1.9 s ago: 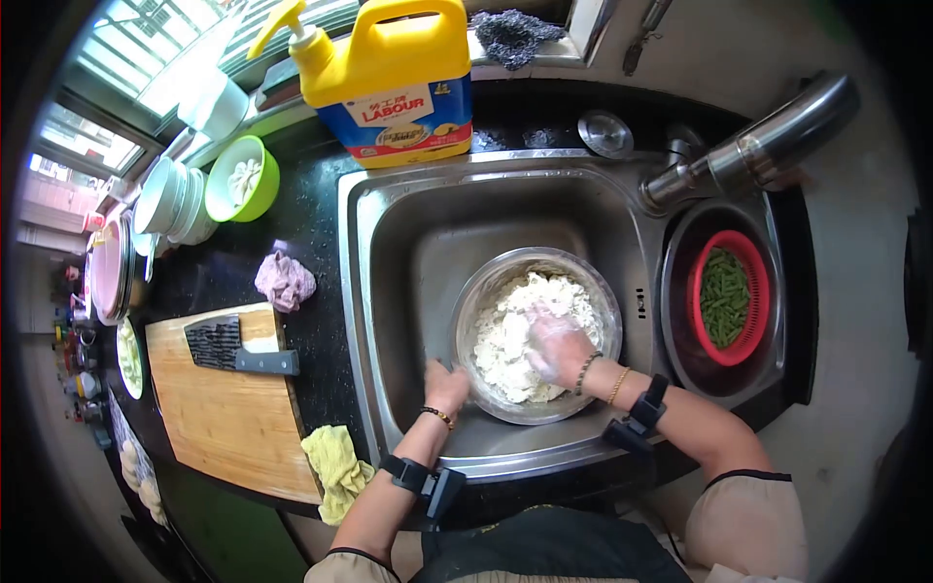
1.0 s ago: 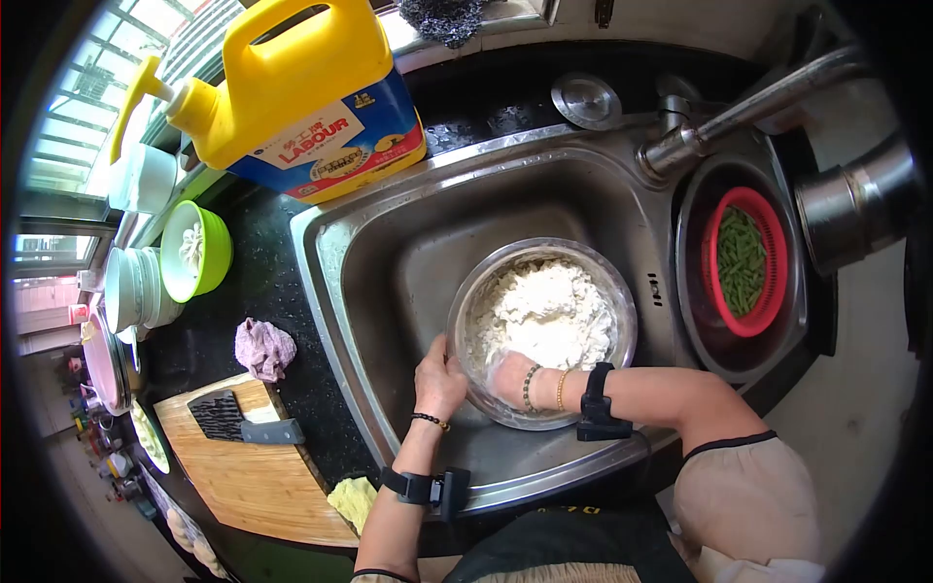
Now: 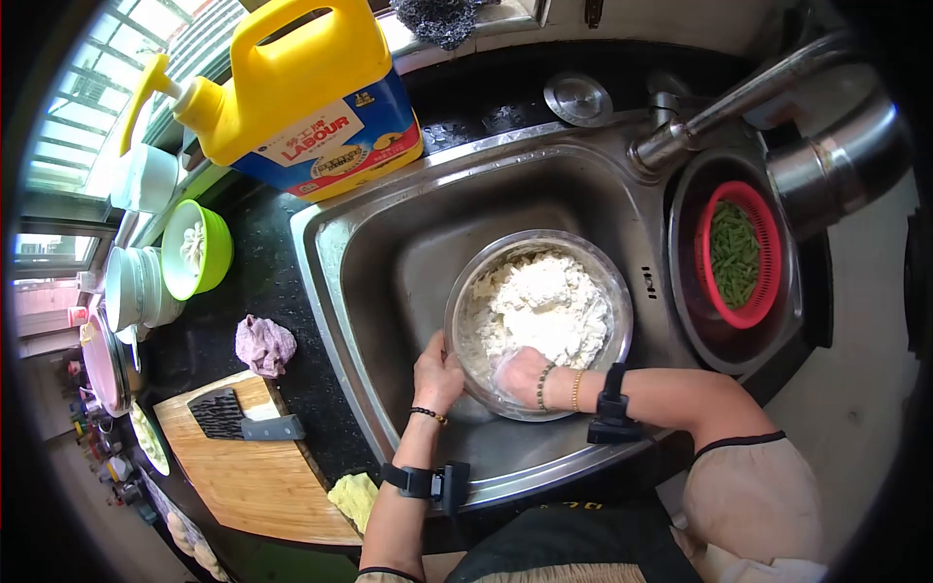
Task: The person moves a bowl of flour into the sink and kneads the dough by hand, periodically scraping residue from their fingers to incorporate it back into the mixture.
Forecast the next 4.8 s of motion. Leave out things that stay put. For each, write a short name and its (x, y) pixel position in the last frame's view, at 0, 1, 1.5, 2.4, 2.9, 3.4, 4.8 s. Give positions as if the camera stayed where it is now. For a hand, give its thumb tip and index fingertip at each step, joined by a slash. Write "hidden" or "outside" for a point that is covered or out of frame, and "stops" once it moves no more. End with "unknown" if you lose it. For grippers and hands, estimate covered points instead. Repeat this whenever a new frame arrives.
white flour dough: (544, 310) (526, 332) (519, 342) (537, 330) (534, 327) (530, 335) (527, 346)
right hand: (504, 385)/(509, 380) (502, 267)/(509, 271) (537, 356)/(520, 317) (550, 353)/(553, 351) (540, 317)/(537, 316) (508, 294)/(526, 263) (538, 386)/(546, 361)

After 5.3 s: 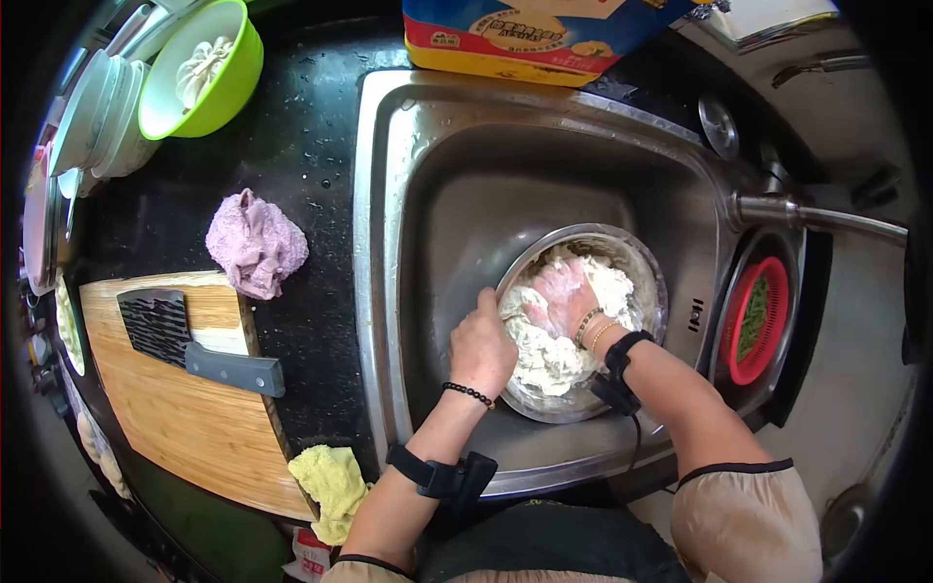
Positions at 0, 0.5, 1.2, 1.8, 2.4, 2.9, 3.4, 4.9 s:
left hand: (495, 327)/(491, 306) (498, 342)/(487, 324) (496, 355)/(483, 351) (496, 353)/(483, 349) (501, 362)/(486, 349) (493, 347)/(481, 343) (501, 292)/(482, 295) (495, 325)/(486, 336)
right hand: (527, 306)/(539, 289) (542, 304)/(548, 271) (568, 254)/(570, 258) (587, 379)/(585, 337) (552, 373)/(545, 362) (548, 318)/(544, 314) (589, 290)/(600, 254) (540, 380)/(543, 367)

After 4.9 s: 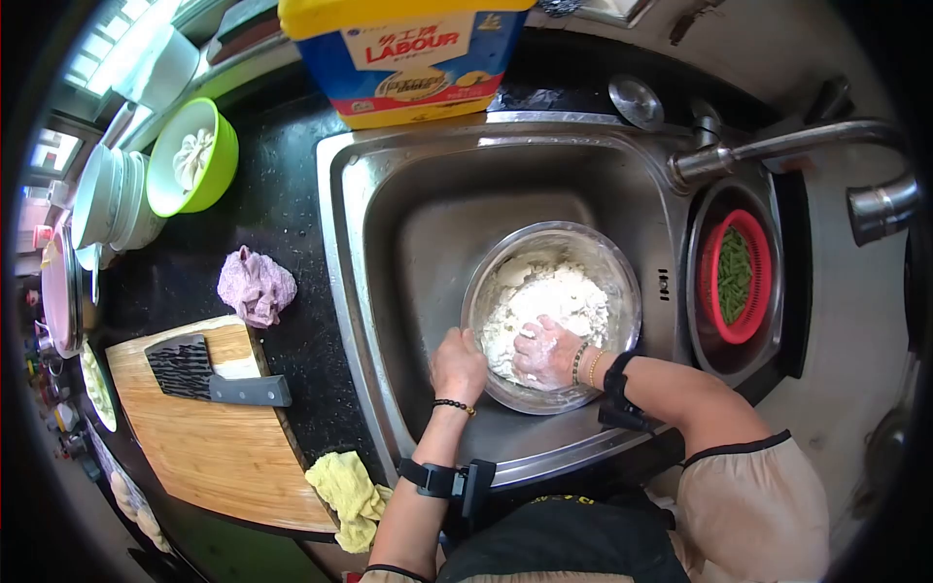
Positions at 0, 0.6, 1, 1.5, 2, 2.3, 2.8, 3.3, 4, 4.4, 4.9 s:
white flour dough: (545, 315) (545, 314) (543, 326) (535, 324) (541, 327) (546, 326) (536, 322) (539, 320) (537, 324) (541, 331) (525, 326)
left hand: (468, 330)/(465, 342) (468, 330)/(464, 345) (469, 361)/(462, 368) (468, 335)/(459, 344) (471, 336)/(461, 345) (472, 338)/(462, 346) (474, 339)/(466, 346) (474, 336)/(466, 343) (473, 337)/(462, 343) (466, 353)/(441, 350) (468, 337)/(454, 341)
right hand: (526, 375)/(526, 363) (498, 349)/(497, 329) (552, 348)/(550, 303) (520, 268)/(528, 270) (560, 344)/(559, 295) (578, 319)/(582, 286) (542, 375)/(543, 331) (534, 357)/(521, 344) (527, 314)/(515, 303) (556, 363)/(556, 310) (555, 272)/(558, 269)

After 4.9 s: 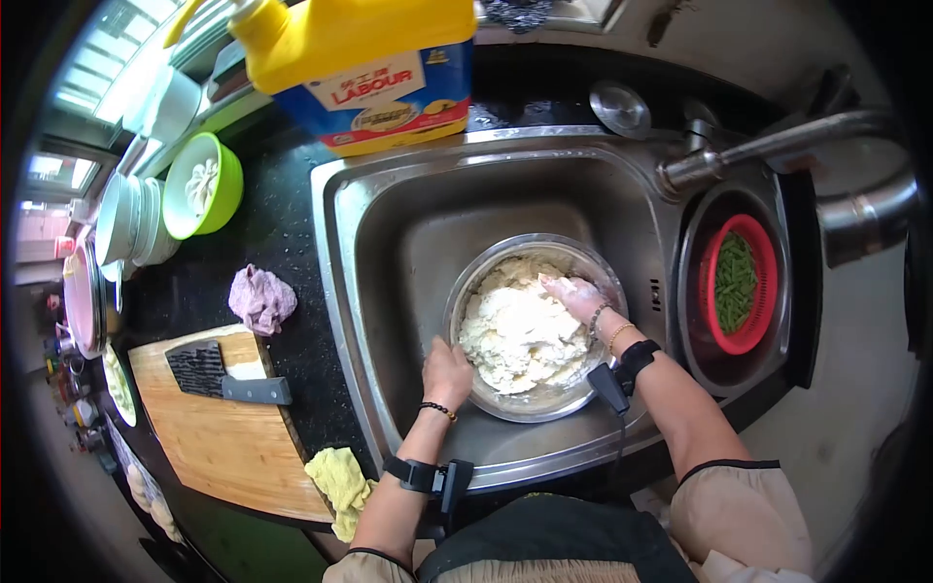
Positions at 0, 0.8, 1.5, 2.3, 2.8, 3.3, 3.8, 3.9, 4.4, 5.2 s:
white flour dough: (522, 334) (518, 333) (520, 328) (516, 336) (525, 348) (529, 346) (540, 335) (534, 334) (526, 356) (523, 382)
left hand: (459, 345)/(448, 349) (457, 348)/(447, 350) (458, 356)/(446, 355) (456, 358)/(446, 349) (459, 354)/(448, 346) (463, 350)/(451, 340) (484, 367)/(479, 356) (525, 401)/(520, 396) (575, 427)/(597, 428) (638, 497)/(640, 498)
right hand: (551, 281)/(556, 278) (504, 384)/(497, 354) (501, 360)/(498, 355) (466, 316)/(486, 283) (520, 349)/(507, 320) (551, 406)/(544, 384) (508, 362)/(503, 342) (508, 360)/(506, 334) (502, 324)/(512, 318) (542, 338)/(550, 322)

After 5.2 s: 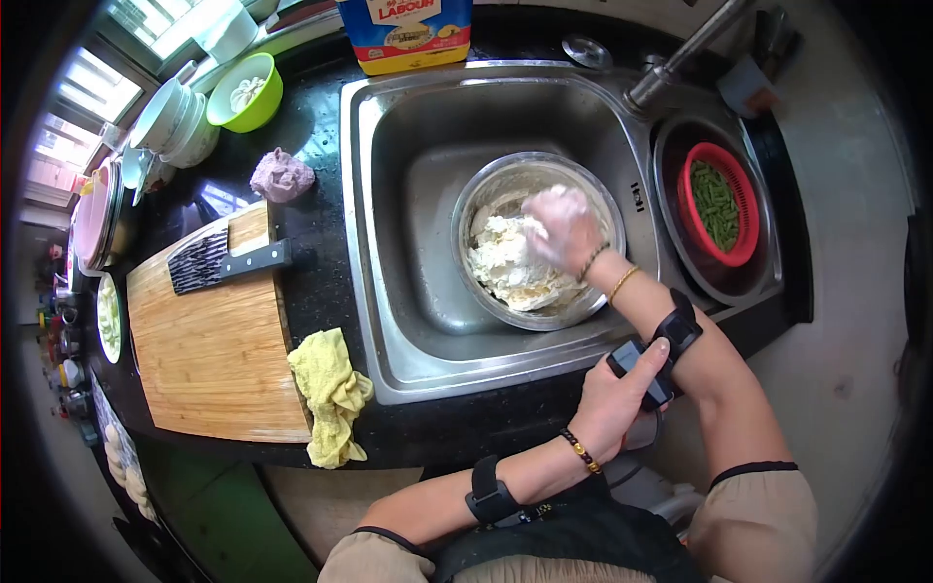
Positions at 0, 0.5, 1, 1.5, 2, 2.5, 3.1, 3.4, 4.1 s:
steel mixing bowl: (538, 242) (538, 242) (537, 239) (537, 238) (538, 237) (538, 233) (529, 202) stops
white flour dough: (520, 262) (527, 243) (531, 251) (529, 255) (522, 245) (523, 256) (526, 223) stops
left hand: (659, 343)/(662, 361) (468, 249)/(436, 246) (468, 257)/(458, 265) (467, 259)/(459, 267) (466, 258)/(456, 266) (465, 260)/(456, 261) (449, 208)/(445, 180) (544, 227)/(545, 184) (518, 240)/(521, 212)
right hand: (534, 212)/(541, 199) (538, 277)/(546, 258) (537, 299)/(555, 299) (537, 298)/(547, 292) (494, 234)/(496, 189) (502, 256)/(484, 225) (515, 112)/(508, 78) (554, 60)/(546, 27) (712, 16)/outside

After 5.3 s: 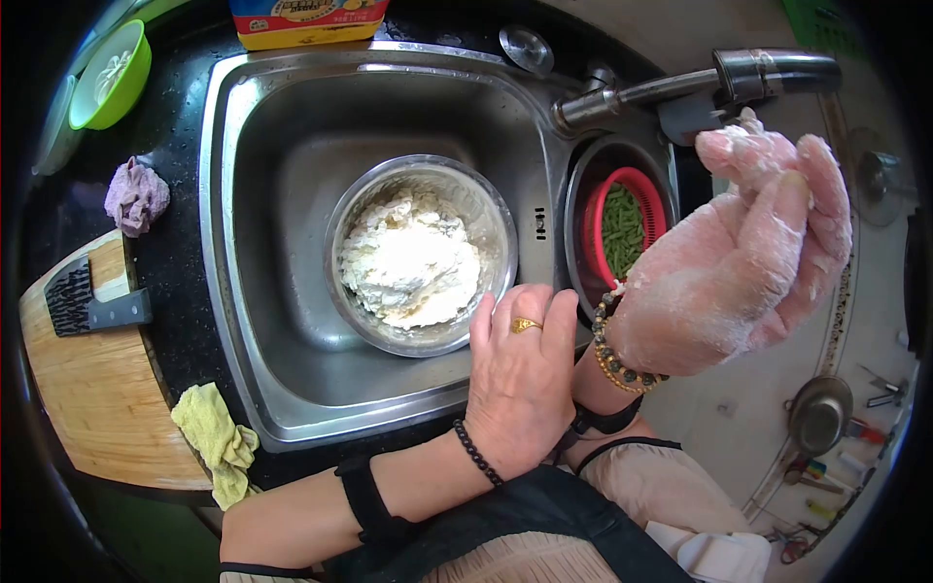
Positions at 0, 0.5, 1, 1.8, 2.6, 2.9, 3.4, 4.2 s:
steel mixing bowl: (420, 255) (420, 255) (416, 251) (410, 250) (400, 251) (406, 250) (412, 250) (407, 256)
left hand: (546, 357)/(569, 298) (490, 326)/(507, 287) (336, 269)/(319, 268) (334, 263)/(329, 275) (336, 265)/(332, 274) (334, 259)/(328, 269) (334, 264)/(330, 272) (338, 267)/(333, 274)
right hand: (795, 220)/(815, 140) (821, 367)/(864, 237) (376, 221)/(400, 189) (460, 306)/(432, 284) (395, 301)/(372, 276) (381, 277)/(359, 248) (419, 246)/(423, 231) (433, 298)/(437, 249)

